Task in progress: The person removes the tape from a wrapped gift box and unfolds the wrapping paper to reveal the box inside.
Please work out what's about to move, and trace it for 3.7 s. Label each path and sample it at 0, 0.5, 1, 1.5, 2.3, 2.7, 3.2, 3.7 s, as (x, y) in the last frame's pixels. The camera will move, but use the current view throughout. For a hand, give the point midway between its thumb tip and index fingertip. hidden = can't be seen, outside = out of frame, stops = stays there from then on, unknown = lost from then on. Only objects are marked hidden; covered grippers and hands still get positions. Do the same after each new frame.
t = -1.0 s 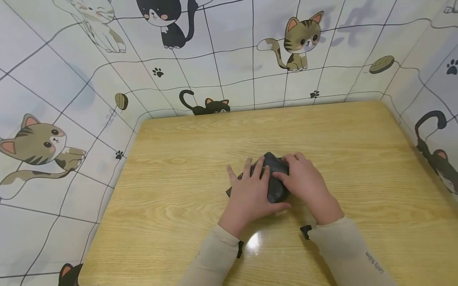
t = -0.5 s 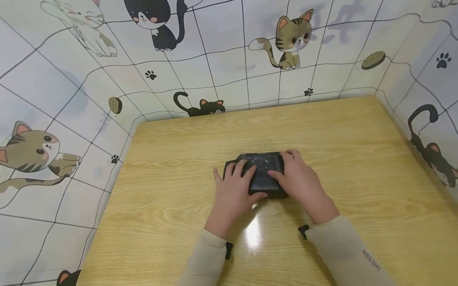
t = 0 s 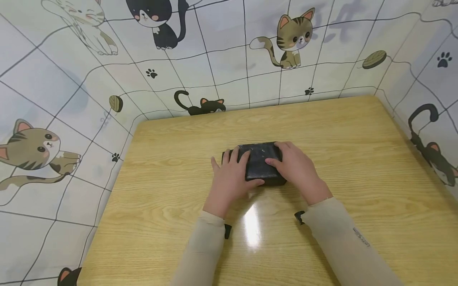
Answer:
black wrapping paper: (258, 164) (261, 163) (261, 168) (262, 177) (265, 192) stops
left hand: (259, 166) (252, 151) (247, 163) (233, 195) (238, 181) (248, 165) (249, 144) (238, 149)
right hand: (275, 152) (275, 147) (284, 156) (297, 177) (293, 179) (268, 179) (282, 148) (286, 147)

